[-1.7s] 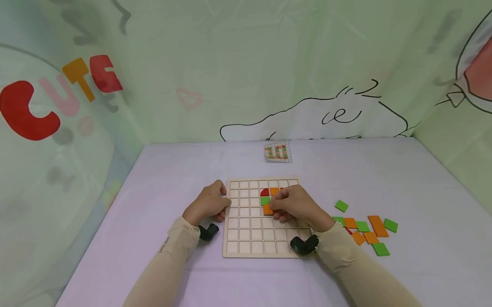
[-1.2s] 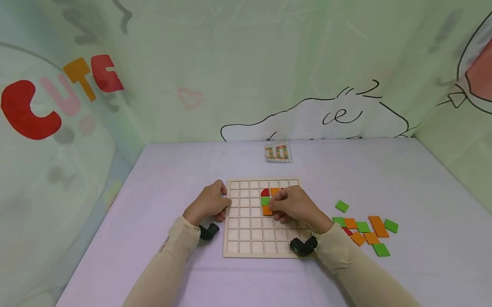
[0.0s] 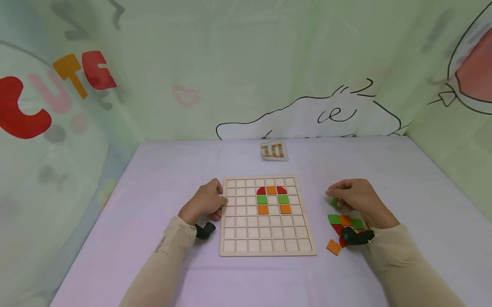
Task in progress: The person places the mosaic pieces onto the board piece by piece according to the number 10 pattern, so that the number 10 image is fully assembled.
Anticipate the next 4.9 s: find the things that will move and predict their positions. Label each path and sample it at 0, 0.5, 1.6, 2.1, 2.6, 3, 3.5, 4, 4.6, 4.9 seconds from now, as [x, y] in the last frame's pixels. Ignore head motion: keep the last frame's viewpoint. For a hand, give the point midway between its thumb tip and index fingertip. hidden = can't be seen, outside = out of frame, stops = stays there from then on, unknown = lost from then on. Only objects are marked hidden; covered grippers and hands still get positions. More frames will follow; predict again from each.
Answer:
green square tile: [336, 203] [336, 203] [300, 207] [291, 217] [289, 219] stops
right hand: [336, 193] [347, 203] [312, 204] [302, 211] [300, 213] [299, 214] [308, 207] [343, 209] [342, 218] [341, 219]

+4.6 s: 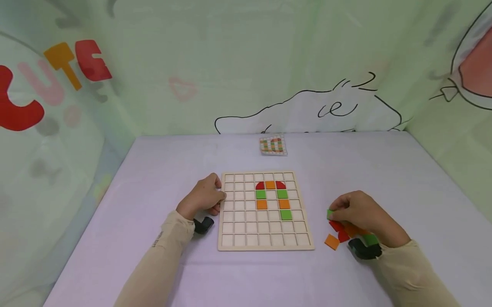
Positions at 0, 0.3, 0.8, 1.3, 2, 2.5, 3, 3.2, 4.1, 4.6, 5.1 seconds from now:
green square tile: [331, 214] [332, 215] [319, 207] [290, 205] [266, 212] [263, 215] stops
right hand: [340, 214] [340, 215] [328, 204] [301, 199] [277, 208] [275, 210] [275, 212] [276, 211] [374, 208] [378, 211] [371, 210]

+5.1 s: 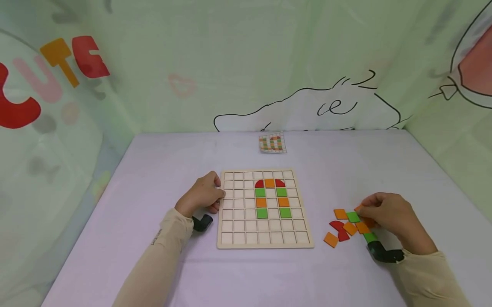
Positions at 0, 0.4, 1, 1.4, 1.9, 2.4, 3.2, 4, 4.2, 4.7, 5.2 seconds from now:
orange square tile: [360, 210] [354, 206] [305, 210] [283, 218] [276, 222] stops
red quarter-circle tile: [337, 225] [337, 225] [337, 225] [337, 225] [337, 225] [337, 225] hidden [335, 224] [334, 224] [324, 217] [310, 215]
right hand: [370, 209] [362, 200] [317, 206] [295, 214] [289, 218] [287, 220] [304, 209] [347, 226] [346, 226] [331, 218] [318, 212]

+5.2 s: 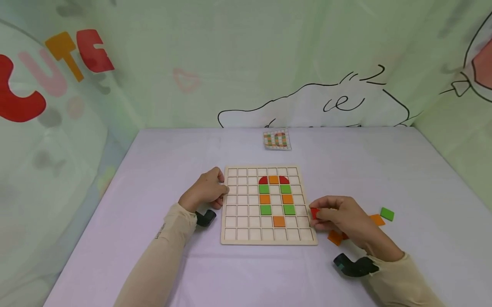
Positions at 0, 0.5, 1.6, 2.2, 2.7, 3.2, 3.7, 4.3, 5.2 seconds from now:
red quarter-circle tile: [314, 213] [308, 218] [292, 221] stops
red quarter-circle tile: hidden hidden hidden hidden hidden [346, 233] [343, 228] [331, 225] [329, 217]
right hand: [323, 210] [316, 212] [304, 217] [303, 218] [314, 208] [357, 224] [356, 230] [347, 227] [333, 217]

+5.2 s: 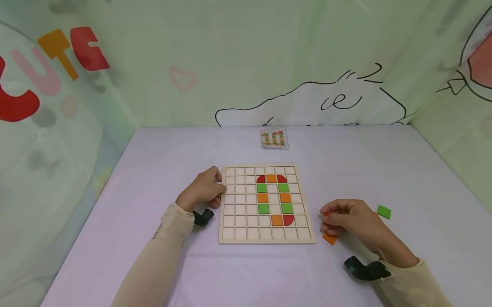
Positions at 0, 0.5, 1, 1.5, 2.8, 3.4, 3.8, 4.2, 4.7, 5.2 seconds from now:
red quarter-circle tile: [327, 216] [307, 221] [281, 219] [270, 218] [265, 220] stops
orange square tile: [342, 208] [342, 208] [342, 208] [342, 208] [342, 208] [342, 208] [341, 208] [341, 207] [337, 206] [293, 185]
right hand: [331, 216] [315, 217] [292, 215] [282, 214] [277, 218] [286, 215] [339, 204] [353, 209] [348, 205] [303, 181]

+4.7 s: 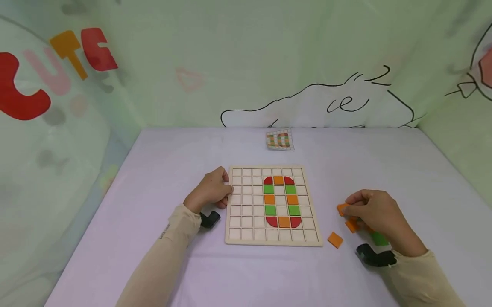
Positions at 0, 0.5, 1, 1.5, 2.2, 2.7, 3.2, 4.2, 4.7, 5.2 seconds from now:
orange square tile: [343, 209] [298, 187] [255, 178] [242, 178] [237, 179] stops
green square tile: [391, 216] [391, 216] [391, 216] [391, 216] [391, 216] [391, 216] [391, 216] [391, 215] [389, 212] [358, 192]
right hand: [354, 208] [309, 183] [268, 174] [255, 174] [250, 175] [250, 176] [269, 175] [402, 213] [400, 214] [370, 190]

